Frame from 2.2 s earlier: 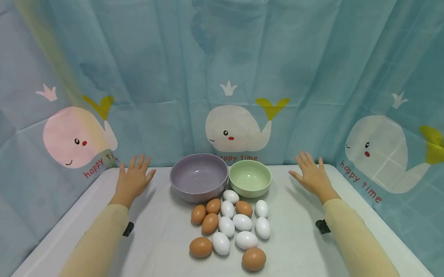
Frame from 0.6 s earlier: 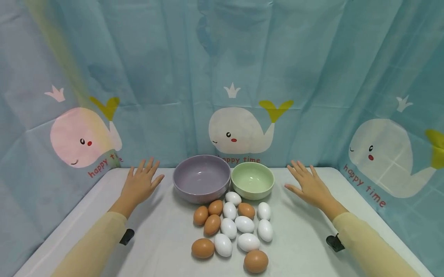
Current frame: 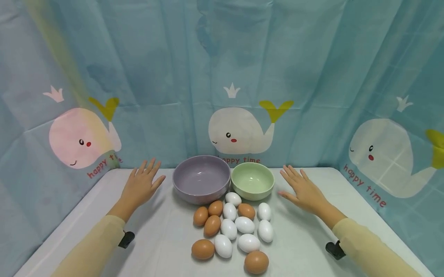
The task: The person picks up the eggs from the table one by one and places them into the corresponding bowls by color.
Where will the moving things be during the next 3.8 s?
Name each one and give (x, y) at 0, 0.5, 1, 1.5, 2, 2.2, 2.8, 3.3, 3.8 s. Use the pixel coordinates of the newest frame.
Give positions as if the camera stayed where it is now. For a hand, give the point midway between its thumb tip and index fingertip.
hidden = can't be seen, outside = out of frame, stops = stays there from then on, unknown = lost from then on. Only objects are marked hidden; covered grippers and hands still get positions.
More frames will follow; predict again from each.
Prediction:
right hand: (277, 184) (276, 188) (275, 192) (274, 194) (273, 195) (271, 197) (267, 203) (264, 207) (263, 210)

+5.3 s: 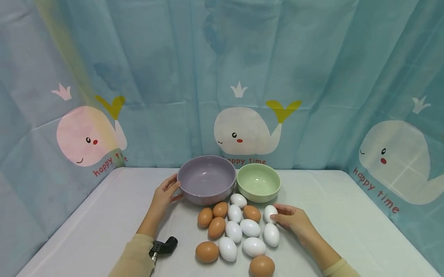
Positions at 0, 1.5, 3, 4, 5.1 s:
white egg: (271, 214) (267, 186) (252, 175) (248, 182) (248, 184)
right hand: (268, 213) (265, 183) (248, 173) (244, 182) (243, 184)

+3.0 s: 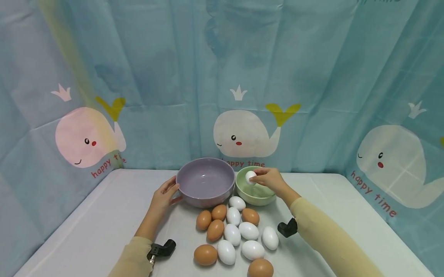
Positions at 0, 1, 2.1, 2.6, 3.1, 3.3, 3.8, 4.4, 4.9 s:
white egg: (251, 178) (247, 185) stops
right hand: (247, 176) (242, 185) (242, 187) (241, 185) (246, 177) (250, 176) (258, 192) (263, 211) (265, 220)

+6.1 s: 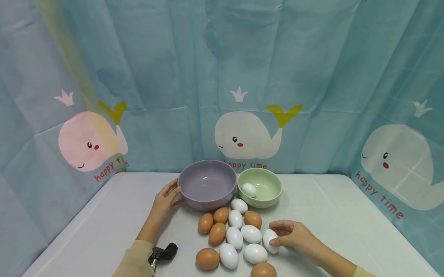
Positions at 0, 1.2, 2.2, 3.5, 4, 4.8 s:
white egg: (271, 241) (271, 241) (273, 240) (266, 213) (263, 201) (262, 188)
right hand: (267, 237) (267, 241) (270, 239) (263, 212) (260, 198) (258, 187)

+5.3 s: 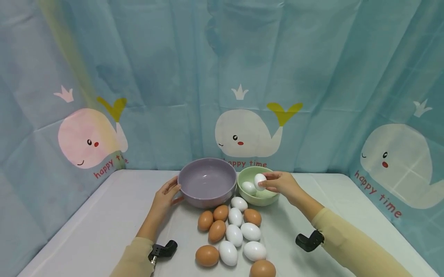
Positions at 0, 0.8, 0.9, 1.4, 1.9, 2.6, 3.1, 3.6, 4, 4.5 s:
white egg: (260, 182) (259, 176) (258, 175) (256, 176) (255, 177) (253, 181) (249, 183) (257, 183) stops
right hand: (256, 179) (254, 174) (254, 173) (252, 173) (250, 175) (249, 179) (248, 181) (247, 176) (250, 180) (255, 195)

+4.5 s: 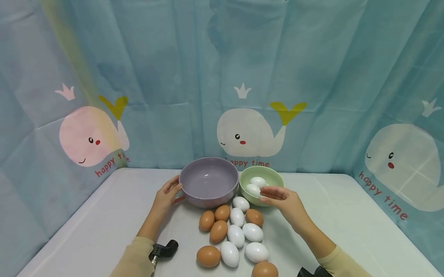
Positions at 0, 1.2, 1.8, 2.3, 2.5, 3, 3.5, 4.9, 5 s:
right hand: (257, 195) (257, 211) (256, 215) (255, 218) (254, 217) (253, 218) (254, 218) (256, 214) (255, 213)

